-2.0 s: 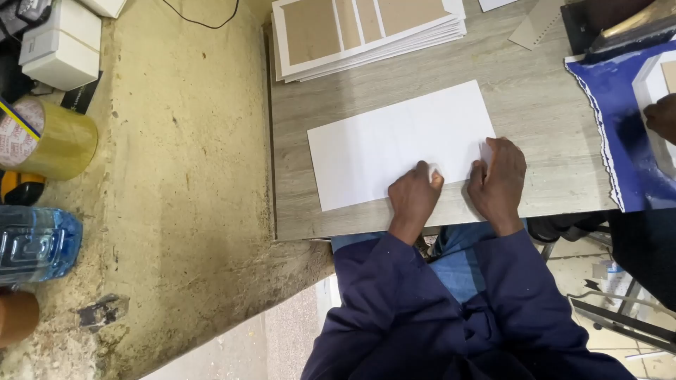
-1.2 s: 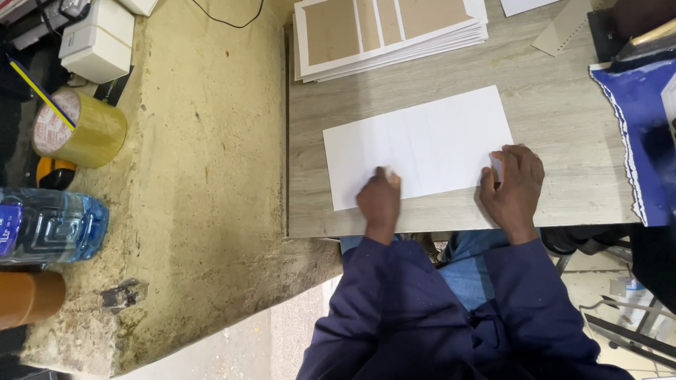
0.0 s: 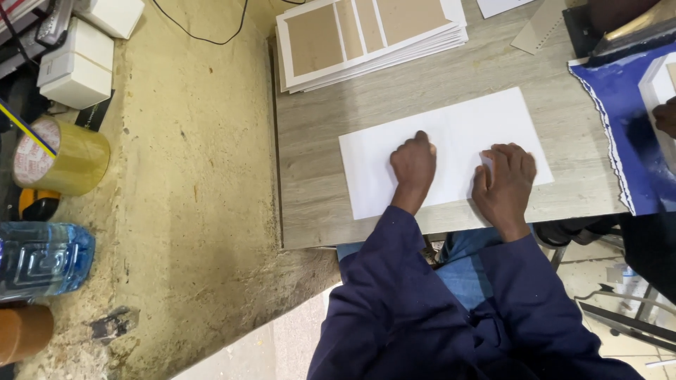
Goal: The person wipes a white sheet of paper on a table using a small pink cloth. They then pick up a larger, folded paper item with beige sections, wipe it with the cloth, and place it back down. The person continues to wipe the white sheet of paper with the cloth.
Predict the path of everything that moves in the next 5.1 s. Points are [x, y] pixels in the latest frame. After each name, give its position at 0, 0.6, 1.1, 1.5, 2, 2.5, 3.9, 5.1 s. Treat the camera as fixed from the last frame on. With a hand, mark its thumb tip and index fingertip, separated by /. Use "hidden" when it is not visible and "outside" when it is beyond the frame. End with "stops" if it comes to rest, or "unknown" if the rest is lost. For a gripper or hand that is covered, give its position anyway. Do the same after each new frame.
white rectangular paper-covered board: [446, 153] [405, 161] stops
small pink and white cloth: [431, 145] [352, 160] [432, 159] [427, 151] [356, 161] [461, 160] [364, 175] [316, 174]
left hand: [426, 147]/[423, 148] [354, 159]/[349, 162] [430, 160]/[424, 170] [431, 159]/[420, 162] [358, 162]/[352, 169] [462, 165]/[452, 169] [366, 175]/[358, 181] [321, 173]/[315, 178]
right hand: [479, 167]/[484, 155] [464, 173]/[465, 171] [471, 164]/[473, 162] [487, 163]/[485, 161] [475, 168]/[476, 165] [483, 171]/[481, 160] [505, 159]/[497, 153] [492, 162]/[490, 158]

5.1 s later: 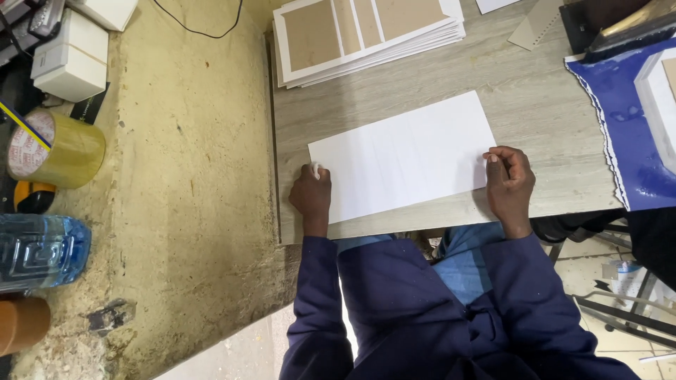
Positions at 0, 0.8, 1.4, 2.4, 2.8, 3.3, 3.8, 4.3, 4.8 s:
small pink and white cloth: [316, 169] [389, 193] [340, 125] [334, 201] [450, 187] [328, 205] [328, 149] [428, 147] [340, 204]
left hand: [320, 169]/[315, 173] [393, 196]/[387, 197] [342, 127]/[337, 134] [336, 201]/[333, 200] [453, 196]/[442, 198] [332, 203]/[329, 210] [333, 148]/[329, 155] [430, 153]/[422, 155] [345, 201]/[339, 207]
right hand: [493, 157]/[491, 153] [478, 159]/[480, 158] [474, 161]/[476, 159] [476, 164]/[473, 161] stops

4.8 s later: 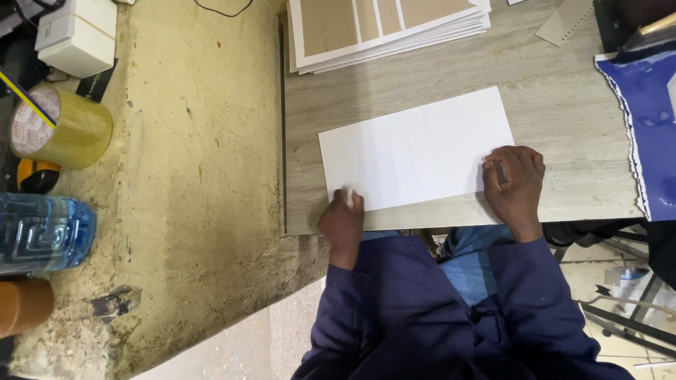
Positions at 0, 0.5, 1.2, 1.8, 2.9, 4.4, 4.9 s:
small pink and white cloth: [350, 195] [454, 182] [325, 148] [454, 118] [441, 120] [428, 191] [350, 174]
left hand: [354, 193]/[348, 199] [459, 191]/[446, 191] [329, 147]/[324, 153] [451, 122]/[445, 127] [438, 124]/[433, 129] [433, 200]/[423, 200] [352, 176]/[346, 180]
right hand: [488, 163]/[488, 162] [489, 162]/[489, 161] [487, 163]/[487, 161] [487, 164]/[489, 162] [489, 164]/[488, 163] [463, 169]/[470, 151] [461, 173]/[470, 151]

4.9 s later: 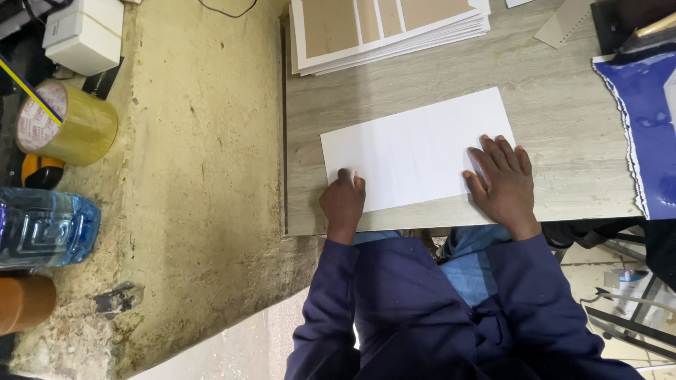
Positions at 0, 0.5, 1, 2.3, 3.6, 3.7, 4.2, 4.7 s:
small pink and white cloth: [353, 175] [452, 177] [353, 190] [348, 132] [390, 122] [424, 124] [375, 196] [424, 192]
left hand: [355, 177]/[349, 181] [454, 183]/[444, 186] [355, 191]/[348, 194] [351, 135]/[345, 143] [389, 125]/[382, 130] [423, 128]/[417, 133] [381, 197]/[370, 201] [428, 197]/[416, 197]

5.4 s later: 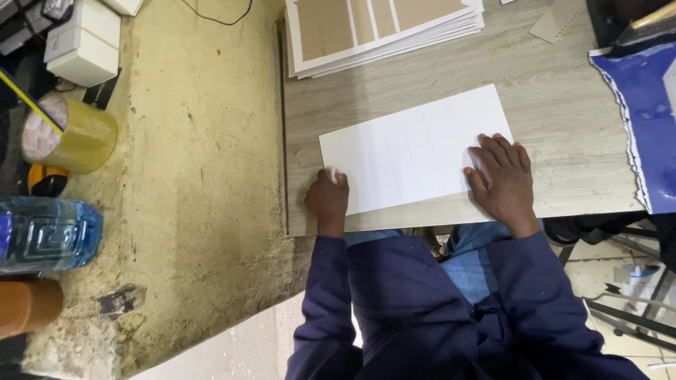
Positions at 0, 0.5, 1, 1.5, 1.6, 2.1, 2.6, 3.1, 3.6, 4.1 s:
small pink and white cloth: [334, 174] [464, 150] [338, 135] [448, 134] [445, 148] [341, 190] [455, 166] [355, 192] [415, 163] [396, 164]
left hand: [338, 173]/[332, 179] [467, 155]/[455, 160] [342, 136]/[334, 141] [448, 141]/[441, 145] [447, 154]/[438, 158] [343, 190]/[337, 193] [457, 173]/[448, 174] [360, 192]/[351, 196] [419, 171]/[410, 172] [399, 167]/[391, 169]

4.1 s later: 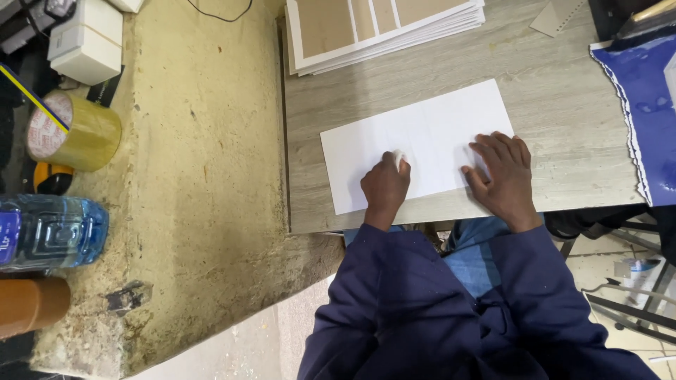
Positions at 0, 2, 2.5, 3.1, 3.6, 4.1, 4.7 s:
white rectangular paper-covered board: [418, 147] hidden [383, 22] [361, 0] [372, 23] stops
small pink and white cloth: [398, 158] [310, 179] [309, 176] [307, 174] [335, 184] [448, 65] [448, 65]
folded white cover with beige panels: hidden [512, 125] [512, 125] [512, 125] [512, 125] [512, 133] [403, 217]
left hand: [401, 161]/[394, 164] [307, 193]/[304, 190] [305, 192]/[304, 188] [305, 191]/[303, 186] [324, 200]/[320, 190] [413, 243]/[418, 251] [378, 234]/[374, 230]
right hand: [462, 168]/[472, 145] [547, 7]/outside [378, 74]/[350, 65] [350, 85]/[335, 57] [347, 174]/[333, 164] [513, 97]/[561, 71] [433, 232]/[437, 181]

